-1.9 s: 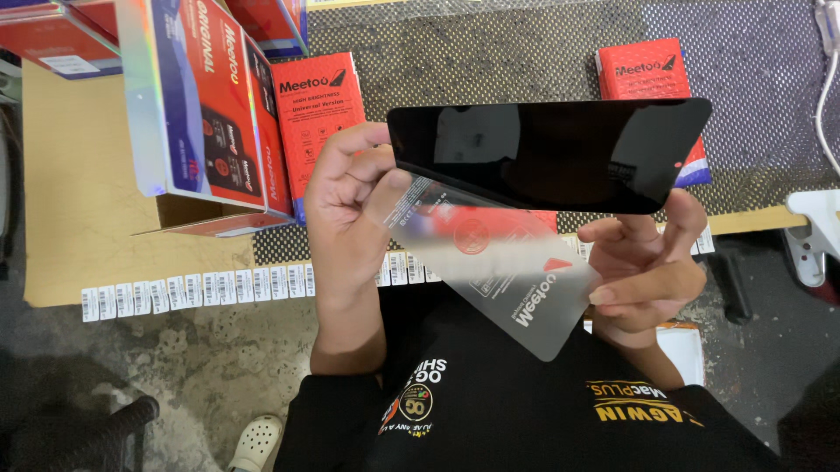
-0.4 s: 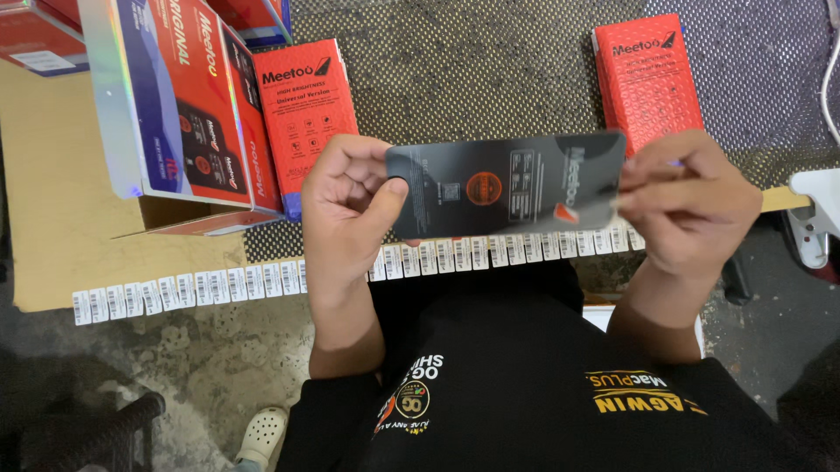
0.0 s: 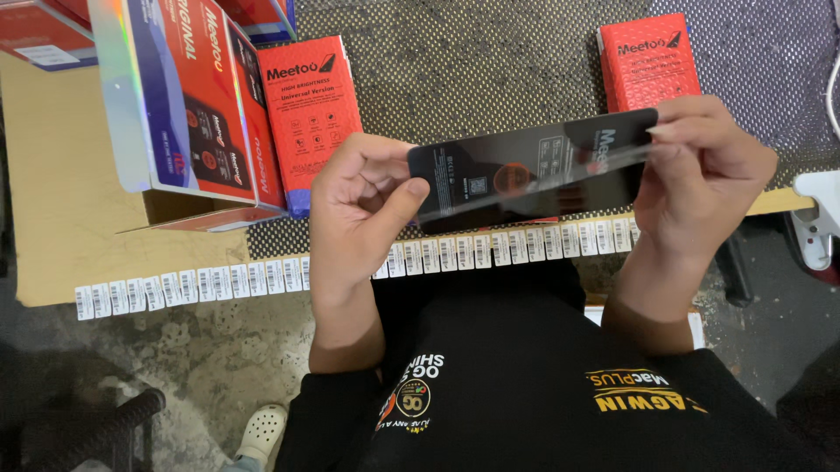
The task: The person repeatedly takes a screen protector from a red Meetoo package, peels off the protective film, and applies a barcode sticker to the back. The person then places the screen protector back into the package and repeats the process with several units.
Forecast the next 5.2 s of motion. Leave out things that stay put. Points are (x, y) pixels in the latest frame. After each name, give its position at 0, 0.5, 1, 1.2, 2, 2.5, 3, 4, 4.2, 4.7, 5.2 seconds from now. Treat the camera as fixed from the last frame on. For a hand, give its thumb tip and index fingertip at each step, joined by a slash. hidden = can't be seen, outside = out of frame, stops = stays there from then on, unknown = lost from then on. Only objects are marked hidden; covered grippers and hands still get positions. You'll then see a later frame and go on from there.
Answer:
black phone screen panel with silver back: (532, 173) (517, 166) (533, 155) (542, 154) (512, 159) (511, 165) (513, 141) (531, 100) (572, 110) (560, 124) (518, 120)
clear Meetoo protective film: (532, 177) (526, 145) (539, 139) (547, 141) (528, 162) (530, 176) (513, 141) (531, 100) (572, 110) (560, 124) hidden
left hand: (422, 180)/(412, 160) (421, 170)/(415, 153) (420, 155)/(416, 143) (414, 149)/(413, 137) (412, 151)/(410, 145) (407, 165)/(403, 154) (423, 161)/(421, 145) (428, 179)/(413, 158) (488, 199)/(452, 158) (555, 233)/(520, 148) (514, 214)/(500, 140)
right hand: (663, 140)/(660, 134) (645, 102)/(644, 98) (678, 98)/(681, 96) (698, 105)/(702, 105) (658, 135)/(658, 144) (640, 211)/(659, 207) (515, 277)/(514, 180) (560, 228)/(545, 159) (557, 184)/(545, 140) (535, 196)/(530, 167) (498, 222)/(520, 145)

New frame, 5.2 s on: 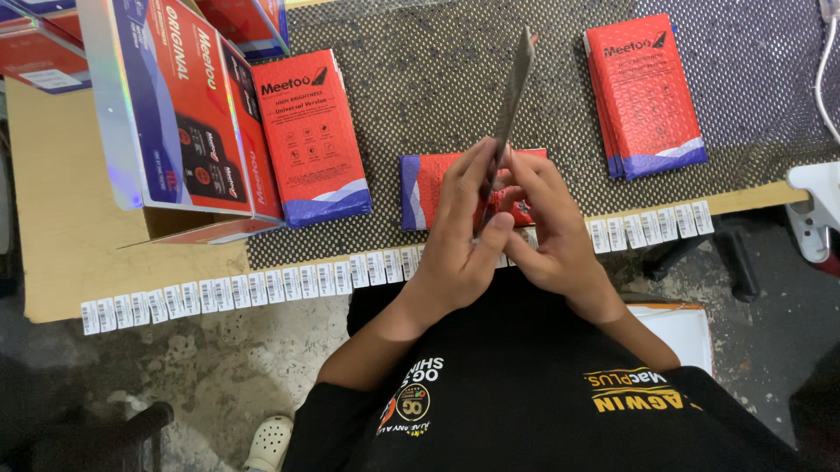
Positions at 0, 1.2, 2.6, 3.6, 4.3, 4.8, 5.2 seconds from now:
black phone screen panel with silver back: (507, 125) (511, 149) (477, 141) (482, 147) (491, 149) (468, 148) (424, 140)
white barcode sticker: hidden hidden (537, 204) (485, 163) (493, 163) (473, 162) (434, 155)
left hand: (507, 217)/(490, 145) (509, 257)/(509, 164) (469, 245)/(441, 155) (469, 246)/(468, 176) (476, 249)/(471, 174) (464, 253)/(452, 171) (442, 250)/(421, 171)
right hand: (492, 226)/(510, 149) (720, 218)/(706, 250) (544, 196)/(568, 205) (478, 152)/(511, 168) (476, 150)/(562, 64) (487, 179)/(556, 76) (514, 363)/(517, 315)

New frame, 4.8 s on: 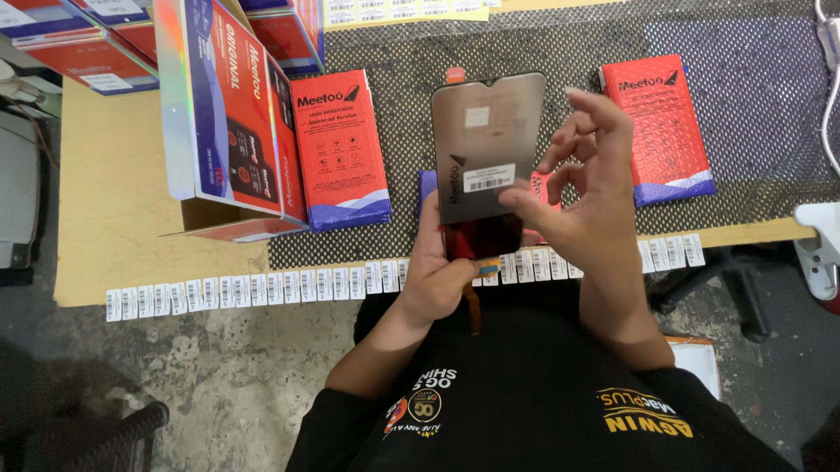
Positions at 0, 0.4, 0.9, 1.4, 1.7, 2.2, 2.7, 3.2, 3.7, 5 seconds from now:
black phone screen panel with silver back: (486, 164) (447, 152) (510, 170) (532, 164) (625, 160) (669, 194) (657, 176) (534, 172) hidden hidden
clear Meetoo protective film: hidden hidden hidden hidden (625, 160) (669, 194) (657, 176) (534, 172) hidden hidden
red Meetoo bubble sleeve: (532, 203) (532, 203) (532, 203) (532, 203) (532, 203) (499, 204) (492, 238) (495, 225) (487, 210) (649, 123)
white barcode sticker: (490, 177) (455, 166) (509, 187) hidden hidden hidden hidden hidden hidden hidden
left hand: (476, 263)/(469, 184) (457, 254)/(441, 181) (483, 290)/(469, 197) (499, 250)/(509, 185) (548, 220)/(591, 169) (526, 251)/(535, 185) (531, 275)/(520, 183) (529, 248)/(472, 161) (534, 240)/(440, 136) (427, 254)/(432, 248)
right hand: (502, 192)/(571, 101) (520, 367)/(524, 324) (613, 362)/(559, 327) (535, 290)/(556, 227) (592, 213)/(628, 156) (672, 216)/(712, 180) (660, 207)/(697, 166) (544, 200)/(537, 168) (477, 306)/(487, 222) (619, 155)/(646, 123)

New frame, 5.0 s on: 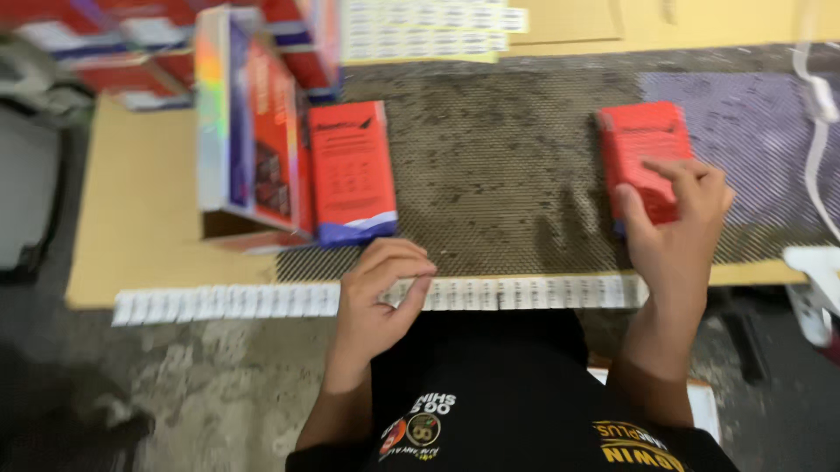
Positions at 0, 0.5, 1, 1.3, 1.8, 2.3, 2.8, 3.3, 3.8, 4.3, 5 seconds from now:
red Meetoo bubble sleeve: (353, 172) (347, 176) (452, 230) (519, 243) (523, 266) (508, 279) (480, 229) (511, 245) (554, 196) stops
black phone screen panel with silver back: hidden hidden hidden hidden hidden hidden (635, 241) (655, 240) (593, 263) (513, 194) (480, 144)
left hand: (432, 275)/(437, 269) (367, 256)/(378, 226) (424, 299)/(423, 306) (466, 309)/(472, 273) (492, 294)/(476, 226) (466, 295)/(486, 244) (450, 271)/(444, 208) (500, 285)/(502, 235) (490, 262)/(506, 215) (480, 311)/(494, 215) (473, 239)/(478, 156)
right hand: (618, 191)/(643, 163) (412, 262)/(399, 218) (512, 222)/(530, 160) (590, 257)/(614, 232) (603, 299)/(625, 274) (551, 292)/(542, 296) (692, 257)/(671, 280) (720, 254)/(700, 239) (647, 210)/(629, 199) (533, 223)/(555, 181) (488, 260)/(493, 263)

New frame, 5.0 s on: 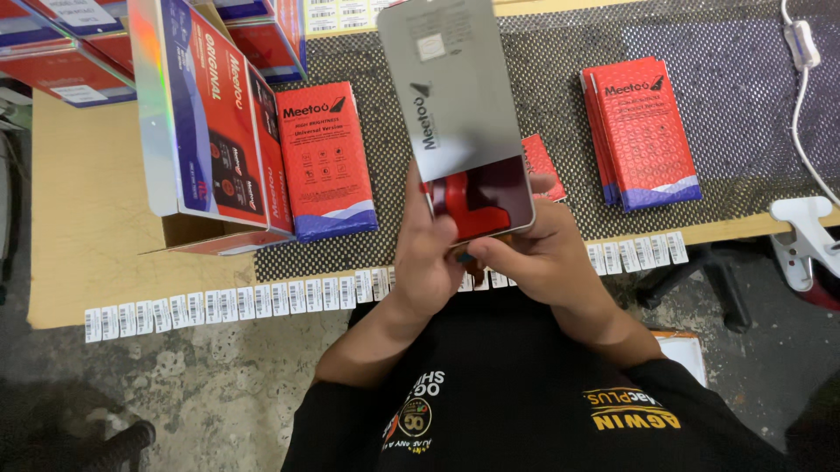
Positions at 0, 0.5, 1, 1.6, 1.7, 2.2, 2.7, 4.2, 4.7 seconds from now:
black phone screen panel with silver back: (457, 118) (471, 108) (460, 116) (458, 116) (456, 115) (453, 101) (422, 88) (522, 137) (534, 147)
left hand: (457, 223)/(455, 131) (488, 201)/(451, 119) (472, 211)/(443, 133) (460, 206)/(435, 133) (460, 204)/(434, 130) (464, 192)/(435, 113) (424, 151)/(396, 91) (510, 261)/(506, 165) (517, 249)/(516, 190)
right hand: (474, 243)/(480, 245) (474, 232)/(476, 221) (486, 236)/(491, 249) (495, 229)/(516, 261) (481, 239)/(481, 247) (463, 249)/(467, 223) (477, 268)/(506, 230) (515, 248)/(527, 241) (542, 215)/(553, 226)

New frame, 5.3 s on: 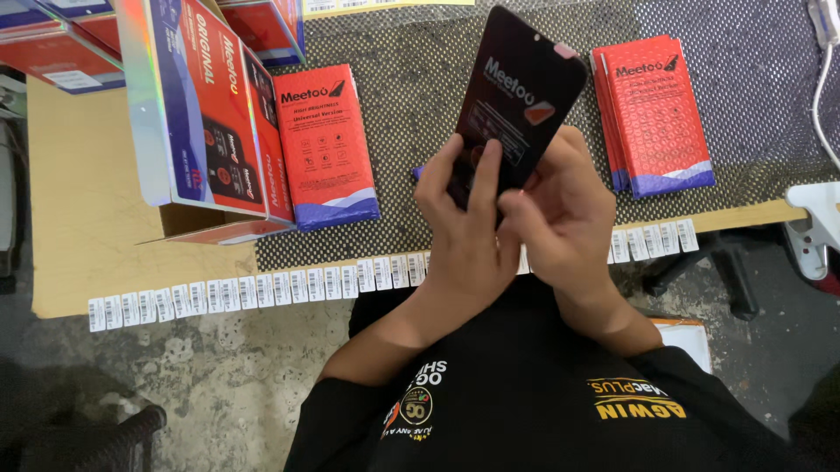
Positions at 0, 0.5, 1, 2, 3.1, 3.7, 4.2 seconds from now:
black phone screen panel with silver back: (514, 111) (492, 192) (509, 228) (471, 193) (526, 182) (536, 182) (583, 219)
clear Meetoo protective film: (514, 111) (492, 192) (509, 228) (478, 254) (527, 268) (546, 275) (541, 311)
left hand: (514, 210)/(491, 151) (484, 272)/(491, 265) (496, 291)/(497, 286) (464, 284)/(452, 268) (436, 246)/(420, 166) (444, 245)/(424, 198) (440, 260)/(424, 220)
right hand: (507, 189)/(517, 144) (521, 211)/(520, 166) (571, 150)/(585, 149) (522, 295)/(528, 286) (632, 256)/(625, 254) (620, 245)/(618, 248) (646, 287)/(654, 279)

